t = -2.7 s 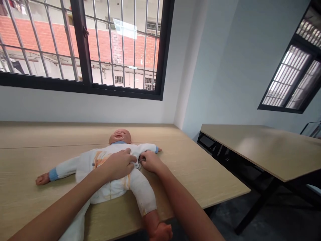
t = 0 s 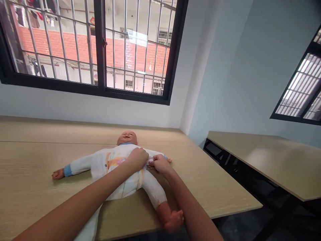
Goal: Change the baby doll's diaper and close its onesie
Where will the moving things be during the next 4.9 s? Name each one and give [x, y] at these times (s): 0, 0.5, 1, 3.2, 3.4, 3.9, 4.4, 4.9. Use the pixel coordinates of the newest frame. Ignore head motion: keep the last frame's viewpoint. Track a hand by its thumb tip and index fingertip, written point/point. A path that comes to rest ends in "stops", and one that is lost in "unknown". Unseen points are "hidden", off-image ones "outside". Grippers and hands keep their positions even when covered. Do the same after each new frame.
right hand: [150, 164]/[152, 164] [149, 164]/[153, 164] [149, 162]/[152, 164] [142, 159]/[144, 160] [142, 159]/[143, 161] [150, 164]/[143, 165] [141, 166]/[134, 170] [108, 163]/[109, 152]

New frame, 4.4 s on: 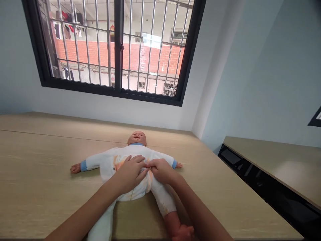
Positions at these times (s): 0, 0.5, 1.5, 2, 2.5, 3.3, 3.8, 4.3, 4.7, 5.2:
left hand: [148, 168]/[149, 170] [118, 195]/[118, 176] [99, 223]/[115, 190] [103, 171]/[108, 169] [112, 173]/[116, 172] [107, 168]/[113, 162] [120, 166]/[119, 165] [116, 165]/[118, 162] [107, 168]/[108, 164] [112, 162]/[109, 165]
right hand: [152, 169]/[145, 172] [121, 162]/[122, 151] [123, 162]/[124, 160] [117, 165]/[125, 162] [112, 167]/[120, 165] [115, 164]/[122, 162] [116, 165]/[119, 166] [119, 163]/[123, 162] [121, 161]/[125, 160] [122, 161]/[123, 164]

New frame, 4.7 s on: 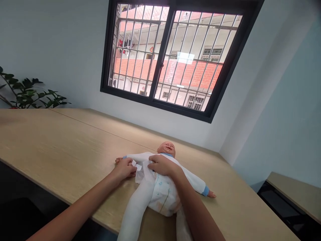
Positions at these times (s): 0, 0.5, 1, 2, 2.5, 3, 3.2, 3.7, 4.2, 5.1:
left hand: [137, 170]/[137, 165] [144, 165]/[139, 167] [143, 166]/[139, 169] [154, 167]/[151, 171] [156, 166]/[154, 172] [163, 178]/[163, 171] [162, 181]/[163, 168] [162, 181]/[163, 169] [165, 186]/[165, 175] [149, 194]/[150, 183]
right hand: [151, 167]/[155, 167] [151, 166]/[151, 170] [147, 165]/[148, 162] [155, 163]/[157, 164] [156, 162]/[155, 163] unknown

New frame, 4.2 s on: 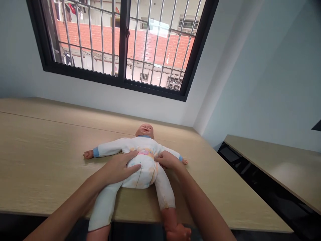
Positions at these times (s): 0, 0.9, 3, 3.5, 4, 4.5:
left hand: [140, 164]/[141, 154] [123, 175]/[124, 165] [133, 165]/[131, 154] [134, 167]/[130, 154] [133, 166]/[129, 154] [123, 160]/[122, 151]
right hand: [153, 160]/[160, 165] [159, 156]/[161, 163] unknown

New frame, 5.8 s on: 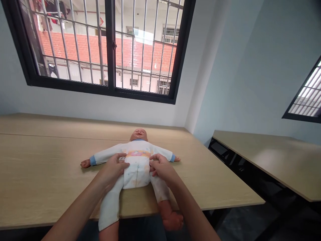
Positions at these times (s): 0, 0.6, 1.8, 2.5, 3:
baby doll in white onesie: [138, 149] [138, 149] [138, 149] [135, 151] [135, 156]
white patterned diaper: [137, 169] [138, 169] [136, 170] [134, 170] [134, 179]
left hand: [132, 163]/[129, 154] [129, 167]/[125, 158] [128, 175]/[127, 158] [122, 181]/[127, 170] [113, 197]/[122, 181]
right hand: [151, 163]/[151, 160] [151, 163]/[153, 161] [147, 175]/[148, 166] [153, 165]/[159, 171] [153, 166]/[158, 173]

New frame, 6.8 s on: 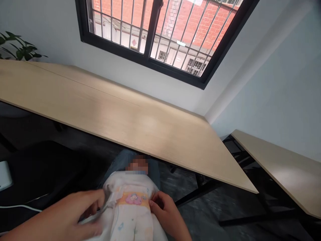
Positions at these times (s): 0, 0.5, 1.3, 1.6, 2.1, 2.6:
white patterned diaper: [132, 218] [133, 224] [132, 229] [130, 228] [124, 225] [125, 223]
left hand: [106, 210]/[96, 214] [122, 189]/[111, 204] [125, 192]/[114, 202] [123, 188]/[113, 201] [112, 190]/[107, 204] [119, 187]/[109, 199]
right hand: [150, 200]/[153, 207] [151, 203]/[154, 209] [151, 203]/[157, 208] [156, 205]/[160, 206] [164, 218]/[166, 220] [141, 206]/[136, 200]

